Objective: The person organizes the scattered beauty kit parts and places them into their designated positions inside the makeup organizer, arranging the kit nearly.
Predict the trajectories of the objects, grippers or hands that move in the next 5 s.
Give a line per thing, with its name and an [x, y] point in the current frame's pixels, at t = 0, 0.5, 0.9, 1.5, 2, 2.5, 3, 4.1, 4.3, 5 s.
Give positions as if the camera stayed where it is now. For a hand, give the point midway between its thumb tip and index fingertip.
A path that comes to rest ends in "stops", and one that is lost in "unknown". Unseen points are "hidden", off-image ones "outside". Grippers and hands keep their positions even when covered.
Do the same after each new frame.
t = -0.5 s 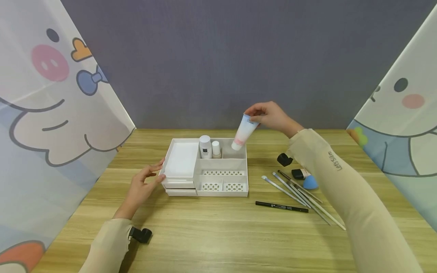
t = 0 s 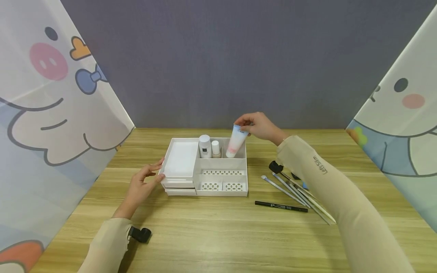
blue and white cream tube: [236, 141] [232, 146] [230, 149] stops
right hand: [238, 127] [230, 136] [226, 141] [225, 142] [225, 142] [233, 135] [250, 130] [306, 134] [313, 140] [331, 163]

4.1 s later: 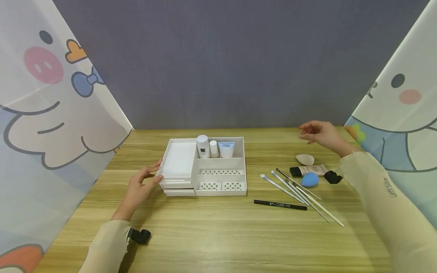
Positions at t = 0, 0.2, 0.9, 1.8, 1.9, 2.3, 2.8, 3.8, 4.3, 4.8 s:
beige BB cream tube with black cap: [309, 171] [309, 171] [309, 171] [310, 172] [310, 171] [308, 168] [305, 166] [295, 152] [288, 145] [281, 142]
right hand: [304, 132] [311, 138] [329, 160] [329, 171] [328, 171] [331, 167] [325, 158] [310, 137] [299, 128] [291, 125]

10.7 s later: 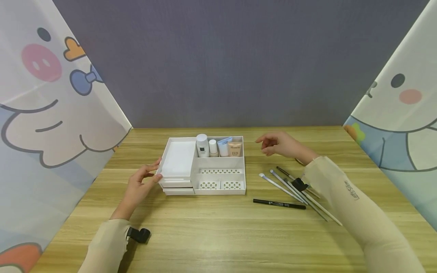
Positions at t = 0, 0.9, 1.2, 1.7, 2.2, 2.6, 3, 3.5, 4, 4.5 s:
black eyeliner pen: [279, 204] [279, 204] [279, 204] [280, 207] [281, 207] [281, 207] [278, 203] [270, 181] [253, 171] [238, 166]
right hand: [261, 147] [275, 177] [277, 190] [286, 207] [292, 215] [293, 216] [292, 211] [282, 187] [265, 177] [251, 171]

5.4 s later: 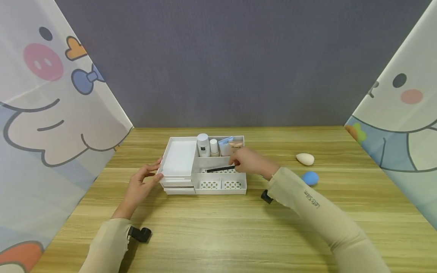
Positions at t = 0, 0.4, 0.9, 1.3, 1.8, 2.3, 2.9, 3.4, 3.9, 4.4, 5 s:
right hand: [234, 168] [229, 168] [229, 170] [228, 168] [229, 165] [246, 162] [275, 156] [297, 153] [308, 157] [311, 161] [311, 161]

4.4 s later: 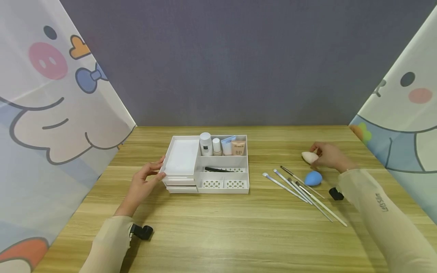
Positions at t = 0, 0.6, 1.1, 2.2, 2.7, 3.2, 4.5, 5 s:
beige makeup sponge: [311, 158] [310, 157] [305, 152] [277, 160] [267, 166] [255, 171] [219, 181] [212, 181]
right hand: [315, 161] [315, 161] [310, 154] [282, 164] [271, 170] [258, 176] [219, 185] [212, 185]

